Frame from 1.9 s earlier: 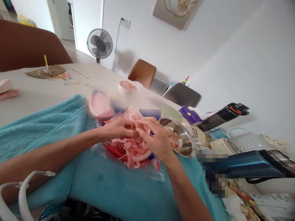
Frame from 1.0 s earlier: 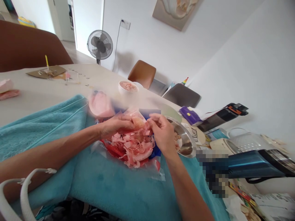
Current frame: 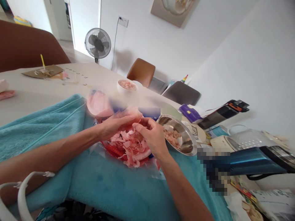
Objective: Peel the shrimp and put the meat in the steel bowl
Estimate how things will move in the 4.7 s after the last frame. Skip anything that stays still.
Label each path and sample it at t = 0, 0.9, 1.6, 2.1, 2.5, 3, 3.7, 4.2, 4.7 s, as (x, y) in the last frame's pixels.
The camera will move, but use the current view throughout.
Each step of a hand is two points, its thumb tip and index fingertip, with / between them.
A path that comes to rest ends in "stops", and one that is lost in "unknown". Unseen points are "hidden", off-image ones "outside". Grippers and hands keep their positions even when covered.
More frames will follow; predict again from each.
pink fleshy piece with pale skin: (134, 117) (132, 121) (131, 121) (132, 122) (134, 118) stops
left hand: (138, 116)/(141, 120) (137, 114)/(134, 124) (136, 114)/(138, 119) (135, 114)/(136, 124) (138, 118)/(138, 122) (141, 130)/(138, 132) (140, 127)/(137, 129) (137, 118)/(137, 120) (136, 117)/(137, 119)
right hand: (134, 123)/(135, 121) (134, 126)/(134, 127) (136, 123)/(138, 125) (136, 124)/(138, 129) (139, 126)/(139, 124) (142, 125)/(137, 121) (144, 121)/(143, 121) (144, 118)/(143, 116) (141, 125)/(138, 117)

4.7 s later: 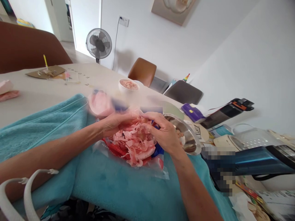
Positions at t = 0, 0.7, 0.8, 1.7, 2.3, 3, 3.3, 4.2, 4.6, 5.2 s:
left hand: (139, 116)/(140, 118) (138, 115)/(139, 117) (138, 115)/(139, 116) (136, 114)/(132, 123) (136, 119)/(135, 125) (139, 121)/(139, 124) (139, 120)/(138, 120) (143, 127)/(146, 123) (142, 124)/(143, 126) (142, 123)/(143, 133)
right hand: (144, 124)/(140, 116) (145, 119)/(145, 117) (146, 118)/(146, 115) (143, 123)/(144, 118) (143, 123)/(142, 125) (183, 117)/(180, 117) (177, 113)/(174, 116) (143, 123)/(140, 109) (146, 125)/(140, 108) (151, 123)/(143, 118)

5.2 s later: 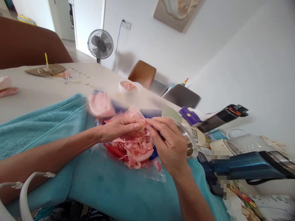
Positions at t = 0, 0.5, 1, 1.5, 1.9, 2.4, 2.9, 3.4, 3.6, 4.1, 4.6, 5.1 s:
pink fleshy piece with pale skin: (137, 120) (138, 122) (137, 121) (136, 120) (135, 120) (135, 120) (136, 120) (136, 121) (136, 121) (138, 122) (135, 120) (132, 112)
left hand: (142, 125)/(143, 135) (144, 128)/(140, 136) (144, 126)/(140, 135) (144, 131)/(146, 127) (141, 130)/(146, 127) (142, 128)/(142, 129) (140, 128)/(141, 127) (141, 129)/(143, 126) (143, 128)/(143, 127) (141, 124)/(139, 125) (140, 123)/(139, 124) (135, 118)/(131, 117)
right hand: (151, 126)/(143, 120) (150, 129)/(142, 127) (147, 128)/(143, 124) (143, 126)/(140, 122) (143, 127)/(137, 121) (143, 125)/(138, 122) (141, 126)/(141, 122) (144, 127)/(140, 123) (145, 127)/(140, 122) (150, 124)/(146, 119) (144, 122)/(143, 125) (140, 142)/(133, 140)

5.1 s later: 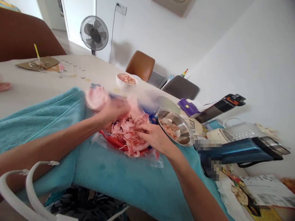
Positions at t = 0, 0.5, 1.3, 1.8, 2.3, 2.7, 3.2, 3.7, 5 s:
pink fleshy piece with pale skin: (130, 104) (130, 104) (131, 105) (131, 105) (132, 105) (132, 106) (133, 106) (144, 109) (162, 114)
small bit of pink flesh: hidden hidden hidden hidden hidden hidden (144, 135) (186, 126) (181, 123)
left hand: (133, 109)/(130, 109) (132, 110)/(129, 108) (132, 110)/(130, 108) (132, 111)/(130, 110) (134, 112)/(130, 111) (133, 113)/(130, 111) (135, 114)/(131, 112) (150, 118)/(146, 115) (176, 120)/(172, 118)
right hand: (139, 133)/(132, 131) (140, 129)/(136, 130) (141, 135)/(134, 133) (141, 137)/(140, 141) (143, 142)/(141, 143) (141, 144)/(136, 143) (143, 139)/(144, 140) (184, 124)/(185, 128) (184, 125)/(190, 120)

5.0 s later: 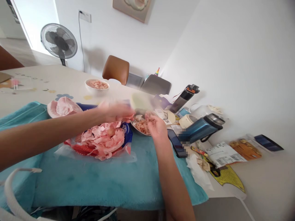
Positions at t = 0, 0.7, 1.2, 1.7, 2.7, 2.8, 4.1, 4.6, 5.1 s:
pink fleshy piece with pale skin: (125, 112) (144, 109) (142, 109) (137, 111) (103, 110) stops
left hand: (138, 114)/(135, 113) (143, 117)/(149, 109) (140, 116)/(147, 117) (141, 115)/(141, 113) (119, 121)/(122, 122) (119, 121)/(122, 122) (111, 120)/(115, 119) (111, 122)/(114, 121) (114, 117)/(114, 116)
right hand: (150, 117)/(153, 112) (154, 110)/(156, 104) (156, 110)/(159, 107) (146, 107)/(148, 105) (122, 115)/(118, 115) (121, 116)/(118, 115) (111, 118)/(114, 117) (114, 117)/(114, 119) (118, 116)/(118, 117)

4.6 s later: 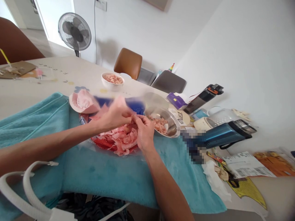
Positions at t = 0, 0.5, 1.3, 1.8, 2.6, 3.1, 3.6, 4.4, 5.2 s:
left hand: (130, 119)/(133, 119) (134, 115)/(134, 114) (134, 112)/(134, 114) (135, 114)/(134, 113) (137, 114)/(136, 114) (137, 118)/(135, 119) (136, 119)/(136, 119) (135, 114)/(136, 114) (158, 117)/(160, 117)
right hand: (135, 115)/(134, 117) (138, 114)/(138, 115) (139, 113)/(142, 118) (161, 113)/(161, 114) (138, 117)/(135, 116) (141, 121)/(137, 123) (139, 121)/(139, 123) (138, 120)/(144, 125) (136, 122)/(139, 126)

